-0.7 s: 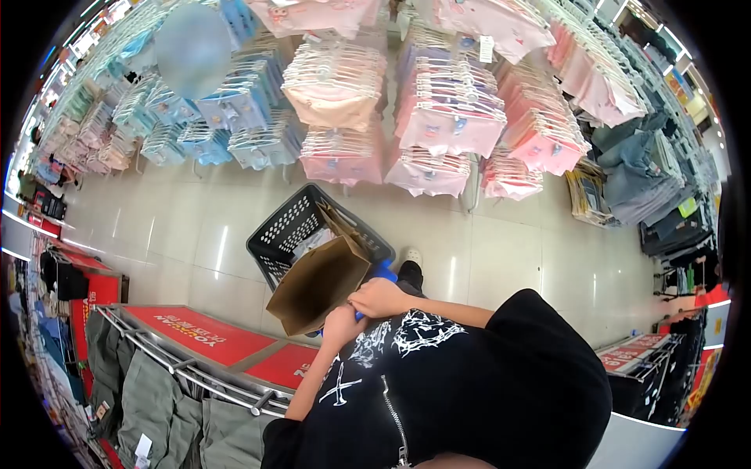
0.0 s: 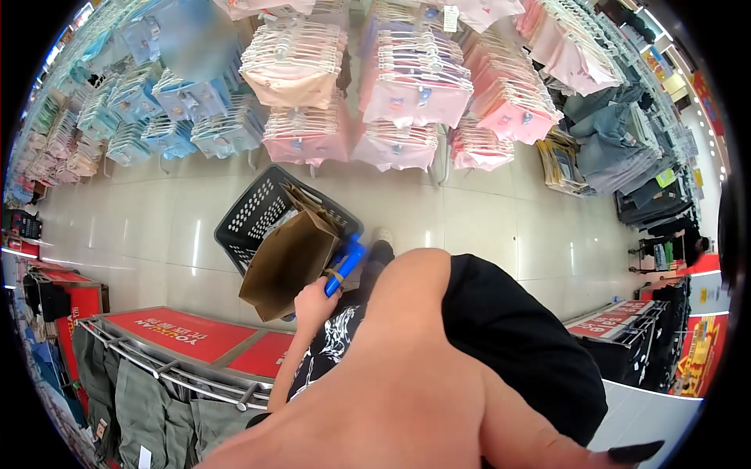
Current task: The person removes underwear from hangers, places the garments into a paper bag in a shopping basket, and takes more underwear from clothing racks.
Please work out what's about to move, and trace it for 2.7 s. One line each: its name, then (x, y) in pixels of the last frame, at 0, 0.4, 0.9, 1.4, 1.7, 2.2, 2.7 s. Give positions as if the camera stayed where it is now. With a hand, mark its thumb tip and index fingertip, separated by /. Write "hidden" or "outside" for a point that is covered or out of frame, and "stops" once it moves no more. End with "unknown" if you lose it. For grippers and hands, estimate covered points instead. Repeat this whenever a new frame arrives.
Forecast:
black shopping basket with blue handle: (277, 225) (277, 223) (277, 224) (279, 223) (291, 214) (305, 207) (328, 200)
brown paper bag: (289, 263) (287, 261) (288, 262) (288, 261) (298, 256) (307, 250) (318, 244)
right hand: outside outside outside (375, 388)/(359, 377) (434, 313)/(426, 307) (584, 133)/(579, 131) (549, 131)/(559, 118)

